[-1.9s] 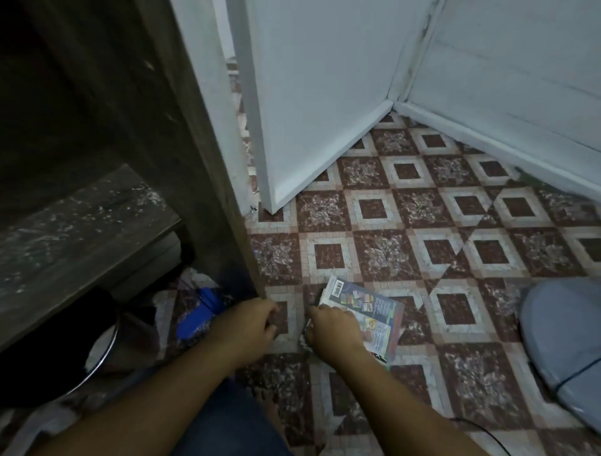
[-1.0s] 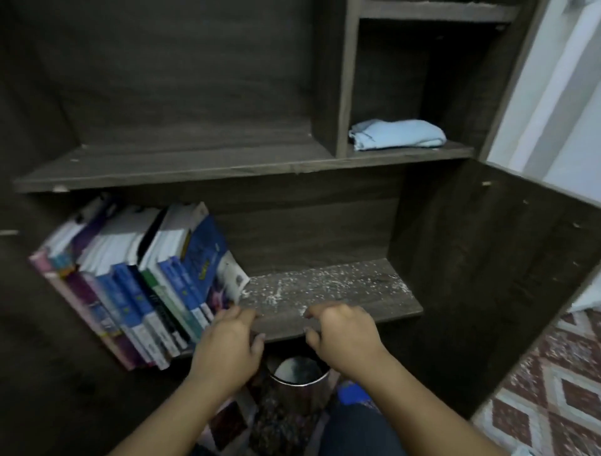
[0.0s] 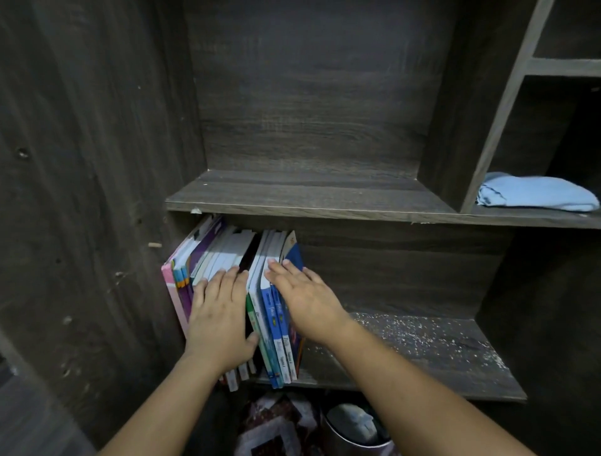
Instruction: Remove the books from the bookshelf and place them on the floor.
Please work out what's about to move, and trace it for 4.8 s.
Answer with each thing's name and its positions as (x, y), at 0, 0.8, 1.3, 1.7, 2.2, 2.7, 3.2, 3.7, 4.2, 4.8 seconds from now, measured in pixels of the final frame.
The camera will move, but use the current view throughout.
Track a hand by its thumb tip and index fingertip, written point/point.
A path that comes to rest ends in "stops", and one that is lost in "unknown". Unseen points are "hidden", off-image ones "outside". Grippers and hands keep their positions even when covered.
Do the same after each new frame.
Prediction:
blue and white Fizik and Biologi books: (284, 315) (291, 311) (319, 299) (358, 324) (424, 393) outside outside outside outside outside
left hand: (259, 337)/(243, 273) (257, 343)/(239, 277) (333, 362)/(304, 308) (345, 322)/(340, 309) (420, 401)/(414, 359) outside outside outside outside outside
right hand: (296, 300)/(266, 261) (299, 308)/(280, 282) (364, 260)/(355, 258) (430, 296)/(420, 269) (493, 413)/(482, 380) outside outside outside outside outside

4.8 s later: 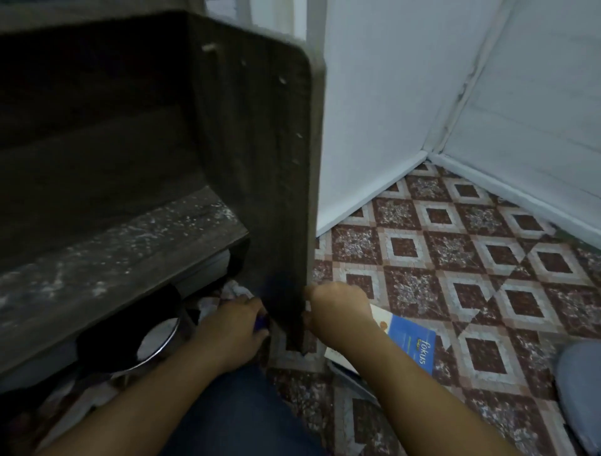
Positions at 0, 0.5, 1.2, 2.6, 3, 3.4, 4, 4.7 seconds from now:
teal and light green workbooks: outside outside outside outside outside (173, 319) (384, 359) (389, 323)
left hand: (270, 325)/(266, 306) outside outside outside outside (114, 284)/(107, 268) (349, 334)/(351, 325) (346, 331)/(344, 309)
right hand: (302, 305)/(304, 293) outside/(14, 294) outside outside outside (195, 289)/(189, 261) (394, 334)/(380, 322) (394, 358)/(375, 328)

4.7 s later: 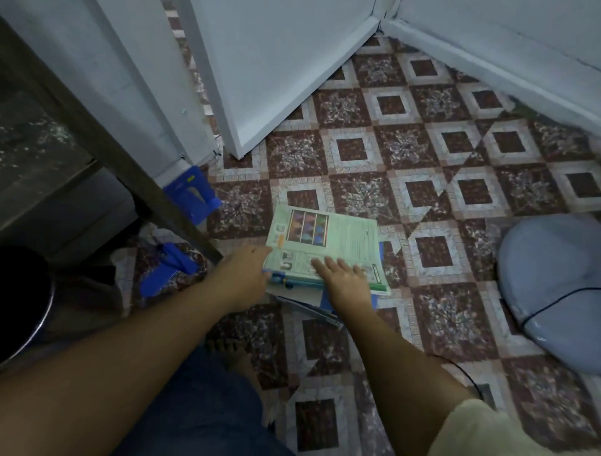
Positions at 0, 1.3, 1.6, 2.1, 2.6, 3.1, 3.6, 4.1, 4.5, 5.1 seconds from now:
teal and light green workbooks: (327, 250) (307, 268) stops
left hand: (272, 270)/(271, 243) outside unknown
right hand: (338, 283)/(316, 255) outside unknown

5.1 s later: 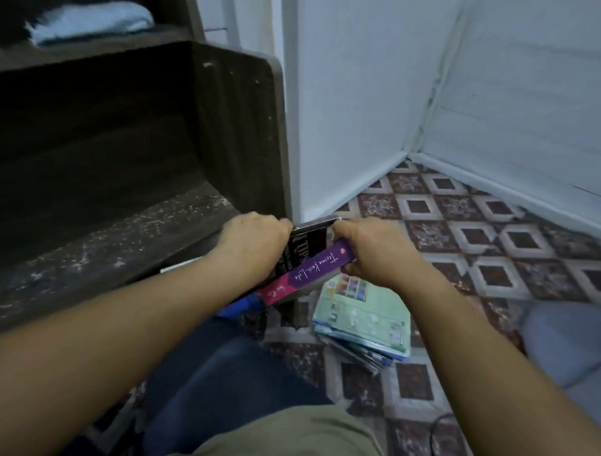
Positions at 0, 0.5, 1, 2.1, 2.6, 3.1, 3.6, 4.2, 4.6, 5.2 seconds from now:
purple and pink novel: (308, 271) (369, 279) (383, 280) (368, 275) (368, 275) (368, 275) (368, 275) (368, 275) hidden hidden
black Hot Tips book: (296, 244) (360, 237) (348, 231) (352, 252) (365, 220) (366, 302) (365, 296) (349, 314) stops
left hand: (269, 235)/(277, 225) (334, 253)/(337, 245) (326, 246)/(331, 236) (345, 243)/(345, 233) (322, 242)/(328, 214) (325, 267)/(329, 244) (321, 278)/(322, 265) (179, 259)/(171, 249) outside outside
right hand: (343, 263)/(336, 240) (392, 295)/(396, 271) (378, 292)/(374, 282) (351, 268)/(361, 264) (379, 251)/(378, 235) (355, 329)/(350, 302) (347, 297)/(348, 293) (209, 245)/(212, 237) outside outside

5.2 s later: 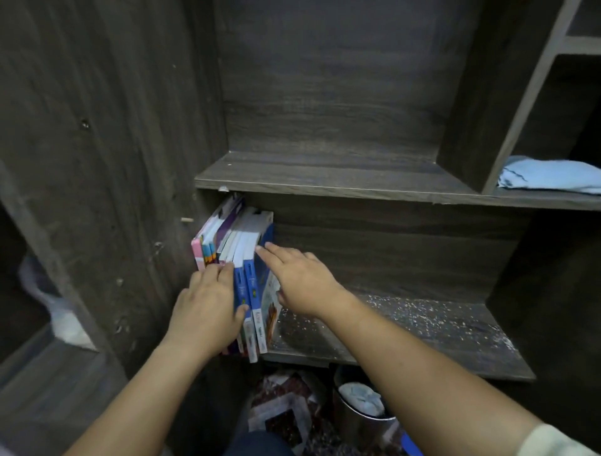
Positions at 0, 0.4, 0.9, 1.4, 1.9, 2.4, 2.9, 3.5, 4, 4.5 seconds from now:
blue and white Kimia books: (255, 291) (254, 289) (269, 294) (316, 273) (434, 336) outside outside outside outside outside
left hand: (251, 297)/(231, 251) (232, 313)/(224, 263) (249, 319)/(224, 263) (308, 328)/(282, 275) (397, 326)/(394, 298) (556, 447)/(536, 407) outside/(543, 439) outside outside outside
right hand: (281, 284)/(259, 242) (269, 278)/(243, 243) (281, 260)/(266, 252) (367, 261)/(363, 241) (505, 342)/(526, 308) outside outside outside outside outside

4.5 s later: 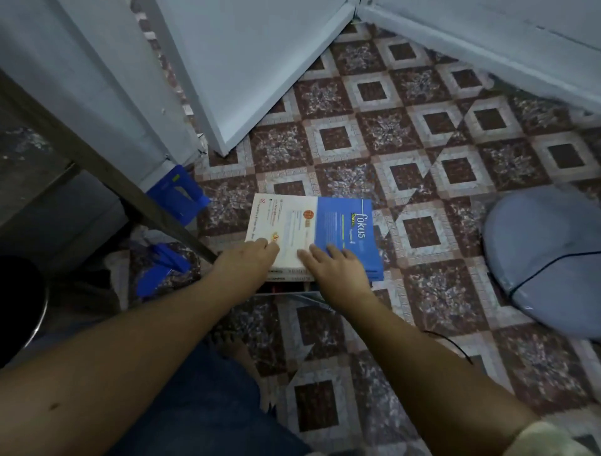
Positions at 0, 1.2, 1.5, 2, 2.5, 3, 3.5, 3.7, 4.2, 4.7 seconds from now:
blue and white Kimia books: (315, 237) (299, 273) stops
green and pink workbooks: outside outside outside outside outside outside outside outside outside (224, 242)
left hand: (265, 264)/(271, 255) outside unknown
right hand: (317, 272)/(303, 242) outside outside unknown

